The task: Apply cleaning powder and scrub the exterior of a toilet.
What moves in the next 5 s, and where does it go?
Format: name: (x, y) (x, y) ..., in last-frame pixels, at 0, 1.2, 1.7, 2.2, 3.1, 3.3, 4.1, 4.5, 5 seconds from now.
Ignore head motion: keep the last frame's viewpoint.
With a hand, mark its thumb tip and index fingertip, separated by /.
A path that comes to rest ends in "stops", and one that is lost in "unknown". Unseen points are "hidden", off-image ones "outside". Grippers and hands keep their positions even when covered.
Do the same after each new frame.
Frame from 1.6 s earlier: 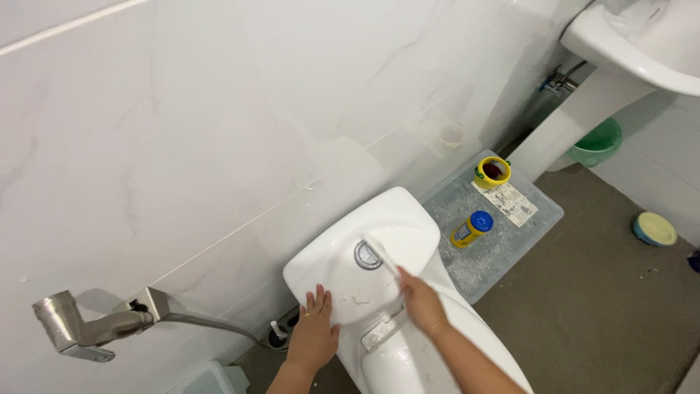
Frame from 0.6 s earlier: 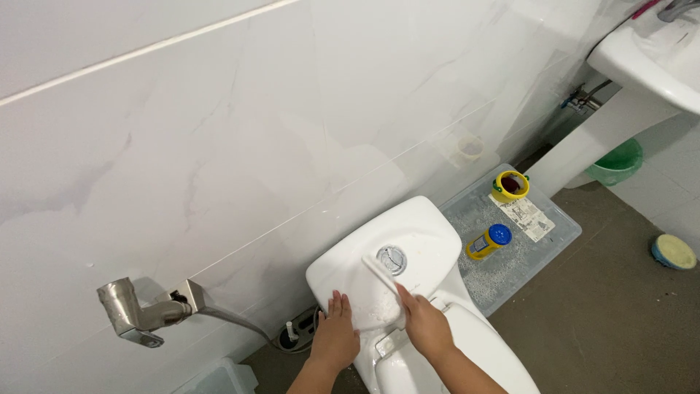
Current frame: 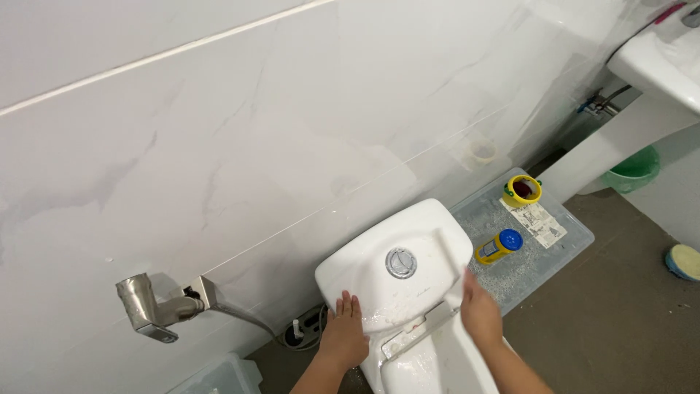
white scrub brush: (451, 253) (355, 277) (352, 261) (381, 276) (374, 290) (366, 289) (353, 288) (339, 287) (357, 295)
metal bidet sprayer: (151, 309) (151, 309) (151, 309) (151, 309) (289, 319) (312, 321) (314, 325) (313, 335) (306, 335)
left hand: (365, 338)/(351, 298) (367, 346)/(350, 302) (345, 341)/(330, 316) (289, 335)/(279, 326) (304, 316)/(299, 332) (322, 324)/(318, 338) (326, 331)/(322, 347) (325, 342)/(320, 358) (322, 342)/(318, 353)
right hand: (461, 287)/(458, 271) (395, 288)/(382, 275) (380, 291)/(367, 271) (405, 313)/(396, 289) (394, 310)/(396, 300) (384, 311)/(385, 299) (379, 316)/(373, 297) (378, 308)/(359, 285) (394, 311)/(382, 289)

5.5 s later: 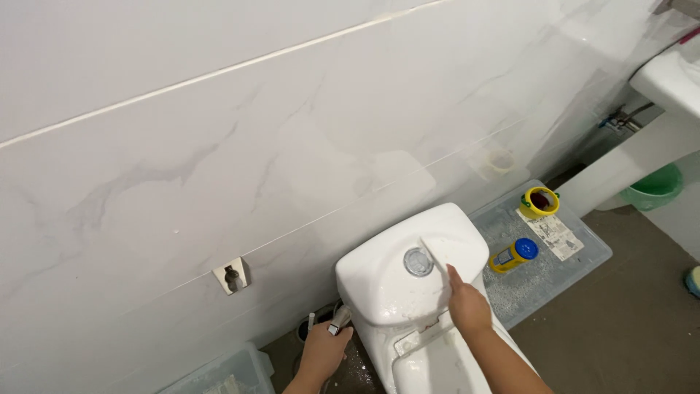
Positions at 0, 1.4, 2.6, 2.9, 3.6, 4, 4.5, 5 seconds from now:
white scrub brush: (436, 260) (450, 258) (445, 263) (428, 263) (406, 295) (429, 293) (392, 306) (395, 304)
metal bidet sprayer: (338, 322) (341, 331) (328, 330) (324, 335) (304, 345) (268, 326) (153, 253) (209, 253)
left hand: (352, 331)/(348, 341) (354, 339)/(349, 350) (342, 335)/(338, 349) (337, 339)/(334, 349) (319, 349)/(315, 361) (293, 325)/(292, 328) (191, 229)/(201, 244) (238, 236)/(240, 252)
right hand: (452, 288)/(451, 270) (459, 279)/(459, 267) (450, 283)/(449, 281) (450, 287)/(445, 270) (431, 329)/(430, 306) (437, 324)/(444, 311) (398, 336)/(404, 321) (395, 336)/(402, 318)

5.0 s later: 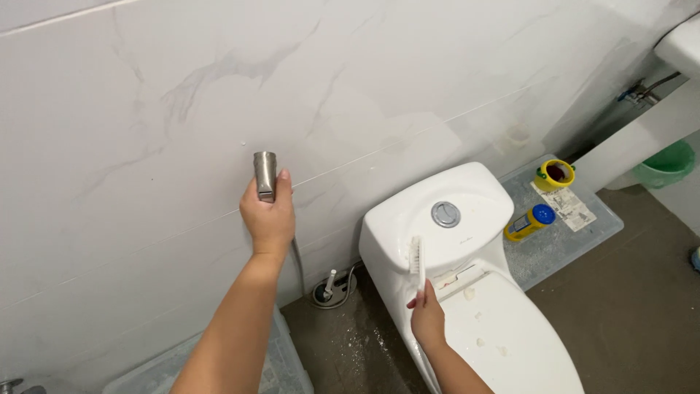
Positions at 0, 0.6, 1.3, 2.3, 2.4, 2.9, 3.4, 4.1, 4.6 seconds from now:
white scrub brush: (418, 264) (410, 248) (377, 268) (402, 339) (389, 304) (378, 258) (437, 240) (472, 258) (488, 204)
left hand: (285, 172)/(285, 189) (304, 227)/(263, 204) (332, 366)/(313, 351) (309, 256)/(282, 239) (307, 258)/(282, 243) (322, 268)/(305, 254) (408, 284)/(401, 256) (423, 292)/(412, 238) (414, 295)/(396, 239)
right hand: (419, 292)/(424, 278) (415, 281)/(421, 263) (396, 296)/(386, 273) (409, 343)/(405, 331) (397, 324)/(397, 311) (411, 293)/(391, 266) (447, 286)/(449, 249) (477, 292)/(486, 261) (495, 245)/(494, 217)

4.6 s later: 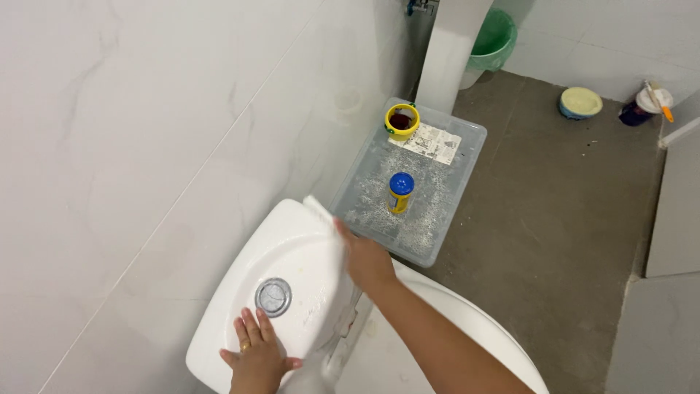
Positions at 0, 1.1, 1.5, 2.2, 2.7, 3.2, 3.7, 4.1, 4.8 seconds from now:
white scrub brush: (324, 214) (335, 367) (361, 305) (341, 376) (461, 360) (467, 375) (454, 374) (444, 373) (396, 312)
left hand: (305, 361)/(257, 311) (308, 363)/(256, 313) (313, 363)/(257, 312) (318, 353)/(264, 300) (320, 355)/(265, 302) (322, 351)/(266, 300) (323, 353)/(266, 302) (320, 357)/(266, 307) (316, 356)/(260, 305)
right hand: (354, 254)/(339, 223) (341, 368)/(353, 344) (351, 332)/(361, 315) outside/(350, 387) (449, 388)/(468, 372) outside/(469, 387) unknown

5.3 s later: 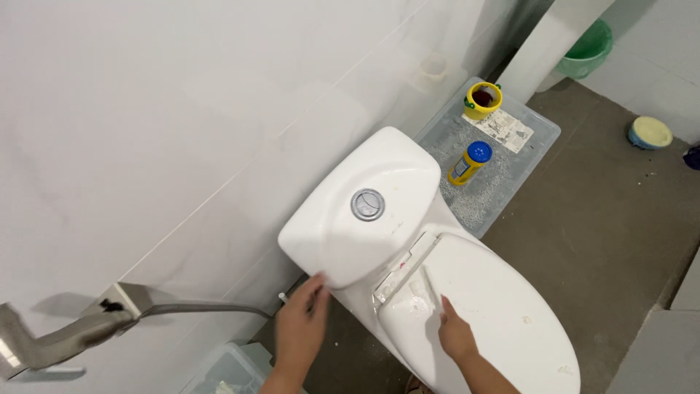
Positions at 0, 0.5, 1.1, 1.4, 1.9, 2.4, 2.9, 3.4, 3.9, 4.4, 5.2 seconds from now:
white scrub brush: (434, 289) (420, 292) (381, 296) (376, 301) (365, 302) (404, 290) (433, 346) (420, 311) (457, 264) (479, 233) (440, 179)
metal bidet sprayer: (44, 343) (80, 298) (311, 320) (347, 307) (346, 305) (341, 309) (354, 318) (320, 263) (320, 256) stops
left hand: (322, 292)/(317, 276) (108, 285)/(107, 286) (319, 326)/(313, 334) (354, 321)/(347, 330) (353, 318)/(341, 324) (346, 322)/(337, 331) (359, 335)/(354, 341) (335, 274)/(324, 284) (336, 272)/(322, 275) (339, 269)/(324, 270) (337, 269)/(324, 267)
right hand: (444, 314)/(445, 295) (425, 313)/(430, 301) (374, 322)/(385, 302) (373, 322)/(375, 310) (359, 320)/(355, 309) (407, 319)/(403, 305) (436, 379)/(444, 361) (428, 345)/(430, 330) (460, 297)/(463, 279) (484, 270)/(486, 255) (448, 223)/(448, 201)

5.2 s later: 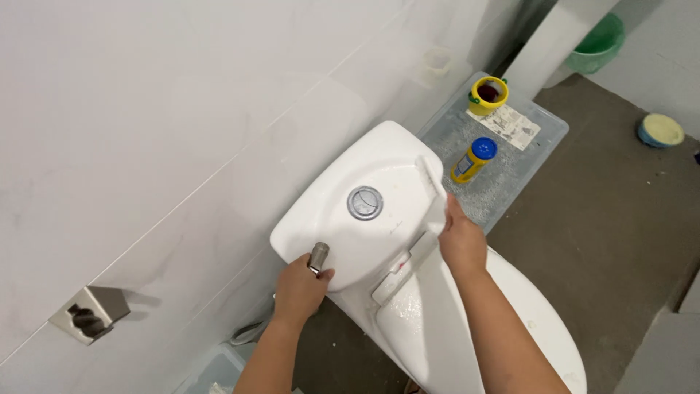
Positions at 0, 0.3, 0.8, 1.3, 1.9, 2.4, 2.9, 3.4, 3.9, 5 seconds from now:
white scrub brush: (433, 180) (410, 264) (426, 218) (409, 264) (393, 232) (369, 218) (399, 241) (404, 259) (371, 286) (395, 263)
metal bidet sprayer: (317, 259) (311, 265) (313, 266) (316, 265) (337, 274) (334, 245) (328, 251) (332, 251) (335, 239) (338, 240)
left hand: (331, 272)/(318, 271) (329, 277)/(314, 280) (330, 280)/(316, 286) (330, 279)/(316, 281) (343, 284)/(339, 296) (340, 260)/(332, 269) (333, 263)/(327, 274) (345, 266)/(327, 266) (348, 255)/(330, 256) (350, 255)/(335, 256)
right hand: (442, 224)/(442, 202) (401, 293)/(412, 275) (412, 253)/(419, 238) (392, 285)/(401, 274) (399, 268)/(405, 250) (386, 254)/(389, 234) (423, 284)/(414, 249) (387, 277)/(400, 267) (358, 299)/(358, 290) (378, 281)/(388, 274)

